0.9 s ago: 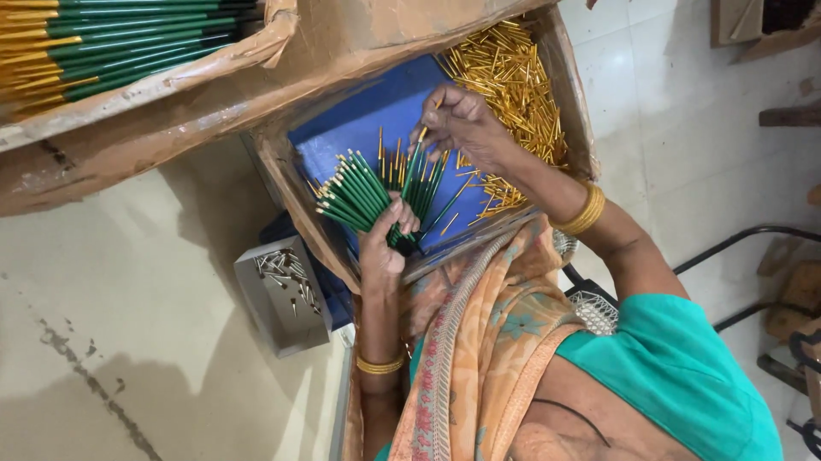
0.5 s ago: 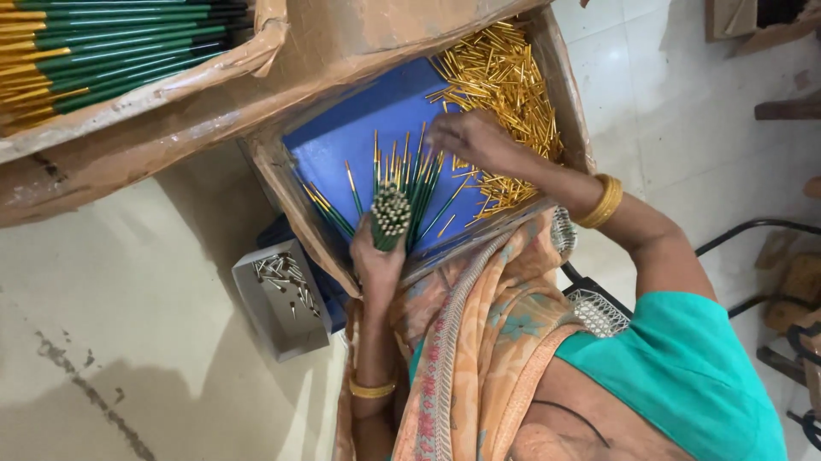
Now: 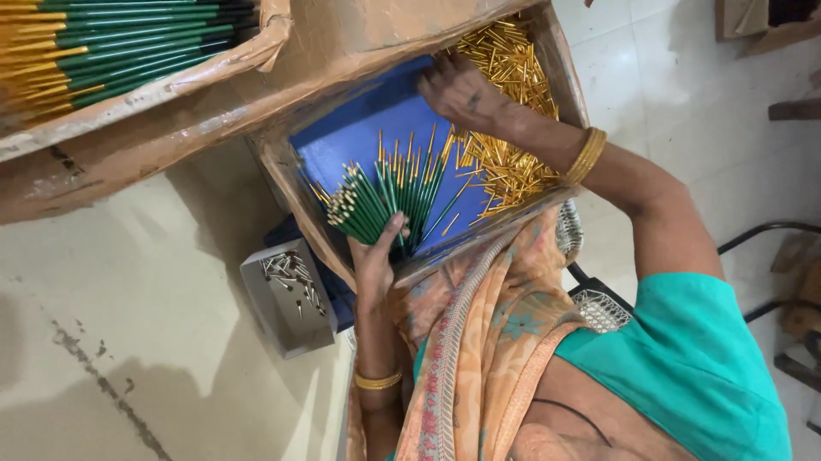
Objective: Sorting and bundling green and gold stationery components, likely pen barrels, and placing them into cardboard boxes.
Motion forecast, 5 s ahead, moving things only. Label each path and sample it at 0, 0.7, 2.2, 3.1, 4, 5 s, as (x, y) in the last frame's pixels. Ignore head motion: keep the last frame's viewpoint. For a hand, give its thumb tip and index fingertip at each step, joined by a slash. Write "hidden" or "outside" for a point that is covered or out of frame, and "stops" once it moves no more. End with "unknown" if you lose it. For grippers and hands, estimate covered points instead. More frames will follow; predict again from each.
gold ferrule: hidden hidden hidden hidden (395, 105) (406, 137)
left hand: (398, 216)/(390, 208) (411, 204)/(406, 201) (404, 213)/(402, 205) (394, 225)/(390, 219) (399, 210)/(399, 203) (387, 220)/(379, 213)
right hand: (439, 94)/(437, 82) (424, 143)/(425, 149) (426, 134)/(421, 137) (454, 92)/(458, 96) (429, 111)/(423, 111) (392, 121)/(383, 116)

